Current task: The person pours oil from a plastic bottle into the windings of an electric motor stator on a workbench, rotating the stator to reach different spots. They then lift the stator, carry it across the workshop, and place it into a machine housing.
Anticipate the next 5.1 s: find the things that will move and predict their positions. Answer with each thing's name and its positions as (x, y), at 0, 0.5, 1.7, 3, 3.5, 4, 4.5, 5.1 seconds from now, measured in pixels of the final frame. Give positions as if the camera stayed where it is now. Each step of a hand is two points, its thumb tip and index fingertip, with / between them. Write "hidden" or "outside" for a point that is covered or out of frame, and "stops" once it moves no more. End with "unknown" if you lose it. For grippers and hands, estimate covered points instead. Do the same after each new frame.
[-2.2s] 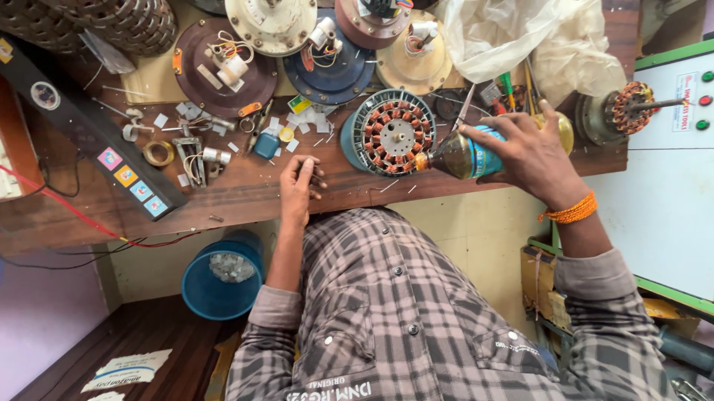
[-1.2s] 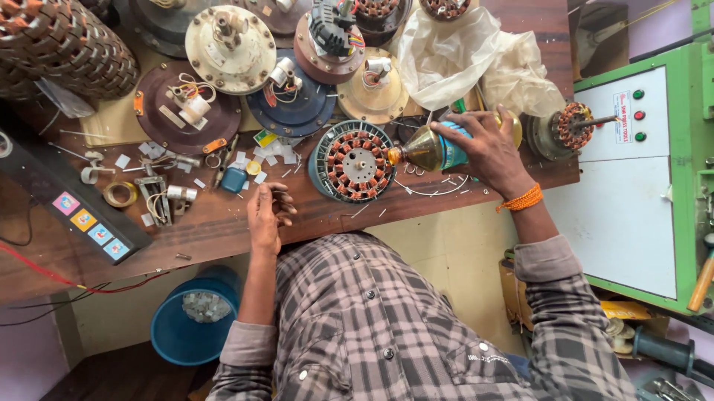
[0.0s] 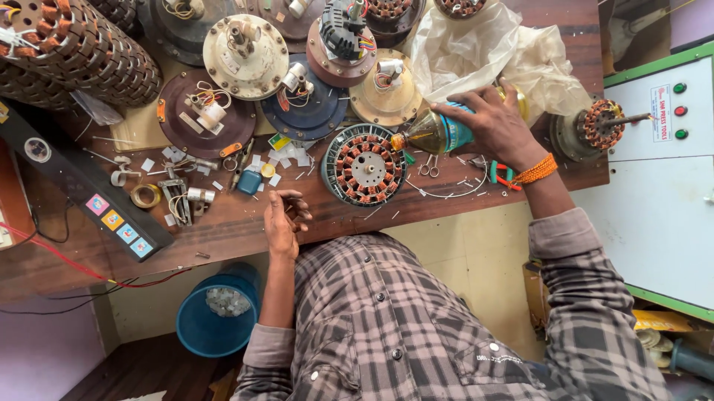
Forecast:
plastic oil bottle with blue label: (455, 126) (442, 118) (452, 142) (450, 160) (445, 181) (431, 186) (443, 166) (439, 154)
left hand: (270, 193)/(296, 196) (284, 194)/(300, 195) (306, 189)/(315, 191) (296, 194)/(306, 197) (289, 190)/(302, 195) (282, 185)/(300, 191) (271, 185)/(292, 189) (268, 187)/(292, 190)
right hand: (453, 145)/(431, 106) (450, 145)/(422, 99) (456, 170)/(442, 112) (463, 187)/(441, 126) (456, 212)/(442, 149) (453, 218)/(433, 156) (468, 193)/(442, 136) (464, 182)/(438, 123)

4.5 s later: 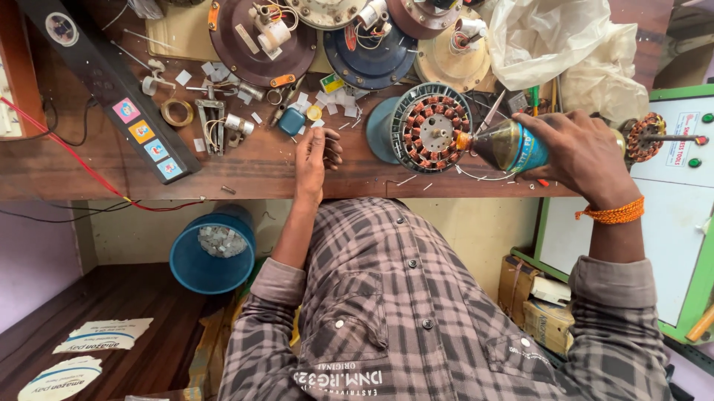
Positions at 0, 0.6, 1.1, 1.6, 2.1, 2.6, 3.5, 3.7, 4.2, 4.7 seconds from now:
plastic oil bottle with blue label: (524, 146) (523, 132) (523, 113) (513, 100) (505, 91) (489, 177) (447, 186) stops
copper-wound motor stator with shaft: (435, 131) (435, 131) (435, 131) (435, 131) (435, 131) (435, 131) (434, 132) (429, 132) (415, 129) (406, 124)
left hand: (317, 130)/(335, 139) (313, 131)/(335, 139) (305, 136)/(329, 143) (293, 140)/(321, 147) (291, 145)/(319, 151) (328, 146)/(346, 153) (420, 125)/(422, 115) (426, 129)/(430, 109) (409, 138)/(404, 117) (403, 128)/(398, 115)
right hand: (523, 178)/(516, 114) (521, 166)/(515, 100) (522, 147)/(509, 82) (508, 134)/(492, 70) (511, 125)/(478, 59) (471, 200)/(502, 151) (438, 226)/(441, 216) (428, 250)/(428, 241) (420, 260)/(417, 253) (437, 253)/(434, 248)

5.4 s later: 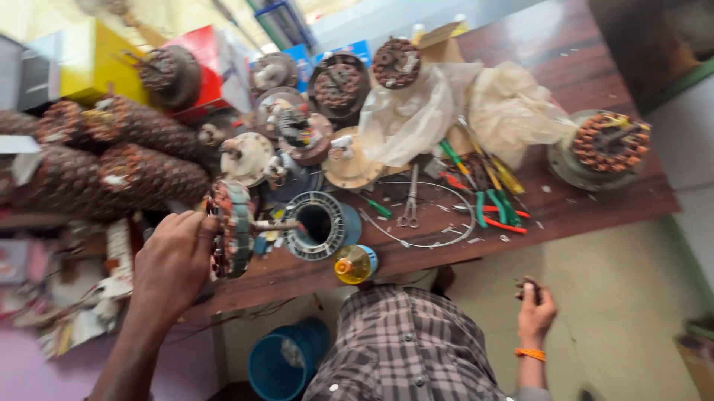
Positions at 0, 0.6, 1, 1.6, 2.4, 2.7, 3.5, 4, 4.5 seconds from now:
plastic oil bottle with blue label: (356, 264) (356, 264) (356, 264) (356, 261) (376, 264) (366, 263) hidden hidden hidden
copper-wound motor stator with shaft: (232, 228) (344, 324) (408, 299) (507, 279) (527, 300) (548, 327) outside outside outside
left hand: (213, 231)/(218, 232) (331, 328)/(339, 314) (392, 298)/(402, 291) (354, 282)/(353, 275) (383, 265)/(387, 262) (373, 274)/(376, 271) (565, 323)/(558, 326) outside outside
right hand: (529, 276)/(526, 270) (395, 337)/(372, 289) (407, 326)/(396, 299) (512, 283)/(508, 280) (533, 302)/(534, 302) (557, 327)/(557, 326) outside outside outside

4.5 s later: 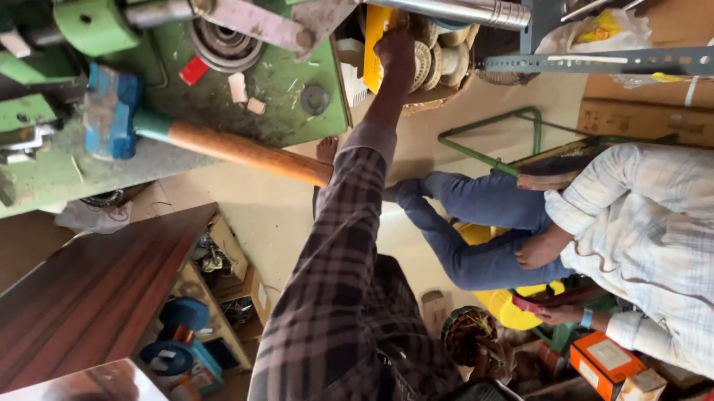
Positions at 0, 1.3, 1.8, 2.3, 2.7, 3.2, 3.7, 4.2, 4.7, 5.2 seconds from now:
copper-wound motor stator with shaft: (471, 335) (423, 238) (341, 244) (294, 262) (129, 219) outside outside outside stops
beige plastic spool: (422, 61) (189, 322) outside outside outside stops
left hand: (400, 20)/(398, 14) (167, 397)/(152, 372) outside outside outside outside outside outside outside outside
right hand: (490, 332)/(483, 328) (404, 269)/(400, 259) (306, 318)/(309, 299) (238, 339)/(237, 322) (71, 322)/(62, 309) outside outside outside (145, 305)/(162, 290) (164, 348)/(176, 344)

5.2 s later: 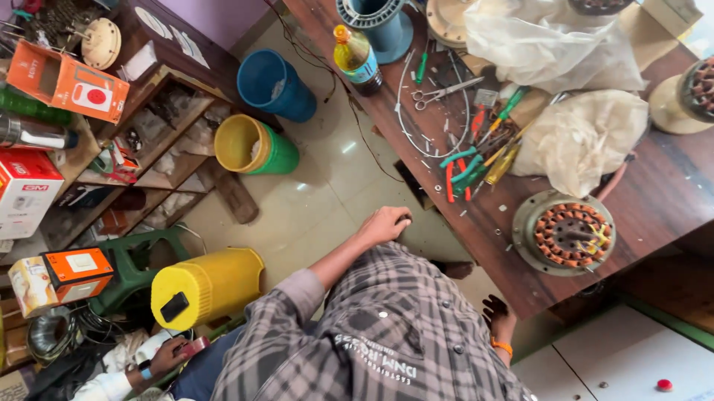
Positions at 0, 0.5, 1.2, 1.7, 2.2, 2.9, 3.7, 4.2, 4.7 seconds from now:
plastic oil bottle with blue label: (357, 60) (357, 60) (357, 60) (357, 60) (357, 60) (358, 65) (369, 77) (274, 20) (339, 130)
small white bottle cap: hidden outside outside outside (330, 90) (361, 59) (367, 65) (269, 26) (344, 113)
left hand: (409, 222)/(411, 216) (326, 168)/(329, 165) (325, 26)/(327, 23) outside (321, 76)/(337, 78) (355, 80)/(364, 43) (367, 97)/(367, 45) (274, 37)/outside (316, 130)/(355, 110)
right hand: (494, 286)/(485, 277) (417, 248)/(418, 246) (405, 221)/(405, 220) (355, 225)/(359, 224) (305, 87)/(318, 65) (346, 59)/(354, 37) (353, 71)/(362, 40) (361, 129)/(367, 122) (313, 140)/(351, 145)

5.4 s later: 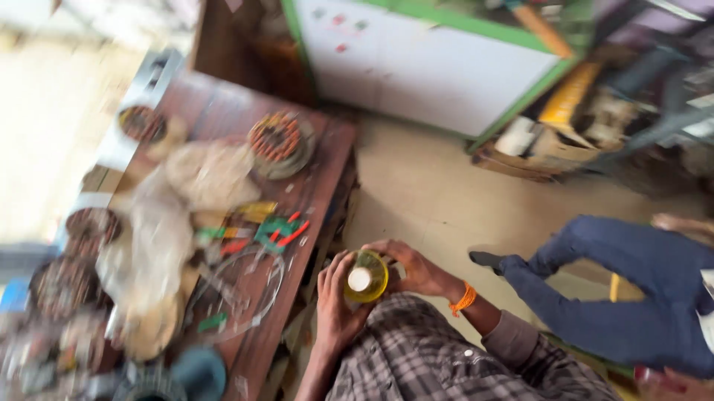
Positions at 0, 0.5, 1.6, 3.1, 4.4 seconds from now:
plastic oil bottle with blue label: (366, 277) (288, 341) outside outside outside
small white bottle cap: (359, 280) (281, 322) outside outside hidden
left hand: (380, 297)/(353, 254) (301, 375)/(240, 384) outside outside outside
right hand: (382, 292)/(368, 247) (312, 319)/(293, 306) (287, 386)/(274, 378) (314, 371)/(302, 363) (323, 378)/(318, 361)

